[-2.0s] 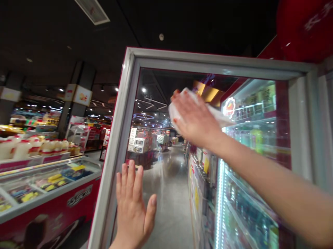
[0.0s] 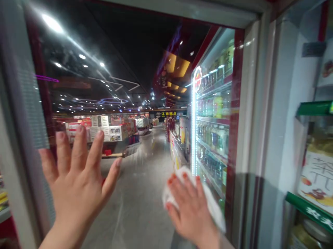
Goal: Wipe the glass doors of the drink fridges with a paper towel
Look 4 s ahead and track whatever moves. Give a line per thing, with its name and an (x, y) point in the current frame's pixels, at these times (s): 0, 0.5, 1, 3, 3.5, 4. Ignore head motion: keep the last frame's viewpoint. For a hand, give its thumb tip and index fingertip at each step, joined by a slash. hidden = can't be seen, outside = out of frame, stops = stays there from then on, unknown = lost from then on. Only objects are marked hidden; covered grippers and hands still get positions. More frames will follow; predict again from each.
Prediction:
white paper towel: (191, 197) (203, 226) (213, 239) hidden hidden (183, 222)
left hand: (121, 160)/(101, 132) (121, 214)/(113, 193) (126, 226)/(122, 211) (137, 195)/(134, 180) (139, 191)/(135, 176) (143, 185)/(140, 171)
right hand: (176, 196)/(174, 175) (185, 231)/(193, 211) (187, 241)/(192, 215) unknown

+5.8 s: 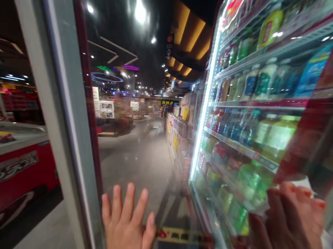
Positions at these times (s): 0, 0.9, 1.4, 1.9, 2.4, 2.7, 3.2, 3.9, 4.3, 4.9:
white paper towel: hidden outside outside outside outside (149, 212) (126, 124) outside outside outside
left hand: (149, 211)/(145, 195) (151, 207)/(146, 194) (147, 242)/(140, 226) outside outside outside outside outside outside outside

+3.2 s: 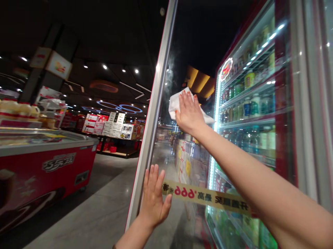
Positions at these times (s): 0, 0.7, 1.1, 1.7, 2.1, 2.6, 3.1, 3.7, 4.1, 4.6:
white paper towel: (185, 107) (265, 182) (265, 243) outside outside (227, 209) (202, 214) (175, 219) (170, 206) (169, 213)
left hand: (167, 192)/(163, 173) (184, 192)/(188, 176) (195, 209)/(200, 190) (195, 208)/(198, 189) (195, 208)/(197, 188) (174, 227)/(178, 212) (156, 239)/(146, 214) (162, 231)/(154, 206) (176, 208)/(179, 192) (178, 217)/(186, 206)
right hand: (171, 122)/(173, 106) (246, 189)/(252, 173) outside/(248, 228) outside outside (220, 226)/(218, 205) unknown

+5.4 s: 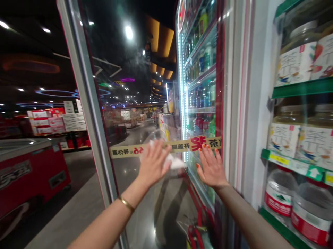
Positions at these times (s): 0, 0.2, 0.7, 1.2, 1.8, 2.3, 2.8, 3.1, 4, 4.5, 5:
white paper towel: (161, 156) (157, 177) (149, 154) (148, 202) (169, 227) (179, 183) (130, 142) (160, 209) (205, 212) (197, 177) (213, 181)
left hand: (164, 161)/(163, 147) (163, 178)/(172, 171) (153, 160)/(156, 147) (153, 201)/(161, 194) (174, 233)/(190, 232) (181, 189)/(184, 176) (145, 148)/(134, 132) (163, 212)/(172, 203) (129, 201)/(122, 183) unknown
right hand: (197, 163)/(199, 150) (193, 164)/(194, 151) (192, 165)/(191, 152) (194, 164)/(193, 153) (195, 164)/(193, 152) (195, 164)/(194, 154) (195, 164)/(194, 154) (196, 164)/(194, 154) (208, 208)/(205, 195) (185, 184)/(194, 170) (196, 185)/(206, 176)

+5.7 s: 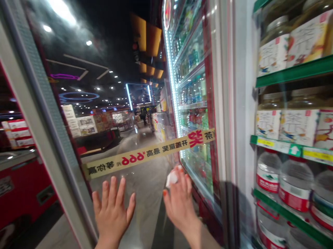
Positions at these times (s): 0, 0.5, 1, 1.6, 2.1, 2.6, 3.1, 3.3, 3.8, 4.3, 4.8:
white paper towel: (174, 179) (198, 174) (172, 230) outside outside (222, 171) (208, 160) (168, 200) (190, 203) (214, 193) (205, 206)
left hand: (132, 193)/(124, 182) (129, 195)/(121, 182) (162, 238)/(166, 236) outside outside (132, 220)/(124, 201) (137, 199)/(124, 190) (138, 194)/(126, 184) stops
right hand: (173, 187)/(173, 173) (197, 166)/(192, 159) (181, 226)/(178, 209) (186, 240)/outside outside (217, 181)/(221, 168) (180, 181)/(198, 165) (155, 221)/(160, 193) (172, 211)/(179, 193) (185, 203)/(196, 188) (182, 215)/(194, 200)

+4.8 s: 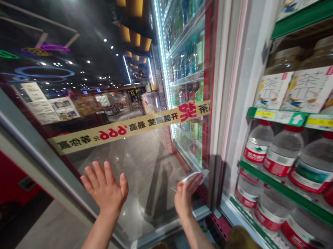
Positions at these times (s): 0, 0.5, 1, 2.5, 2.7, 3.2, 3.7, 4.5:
white paper towel: (194, 180) (167, 169) (164, 144) (165, 161) (197, 144) (181, 109) (140, 131) (195, 152)
left hand: (123, 174)/(105, 165) (123, 174)/(106, 165) (124, 172)/(110, 163) (119, 182)/(109, 173) (119, 182)/(110, 173) (119, 181)/(110, 173) (114, 184)/(104, 173) (110, 169)/(90, 154)
right hand: (171, 189)/(183, 175) (160, 184)/(169, 164) (155, 158)/(153, 138) (167, 168)/(169, 157) (177, 159)/(187, 146) (166, 131)/(168, 111) (148, 138)/(135, 120) (185, 158)/(196, 146)

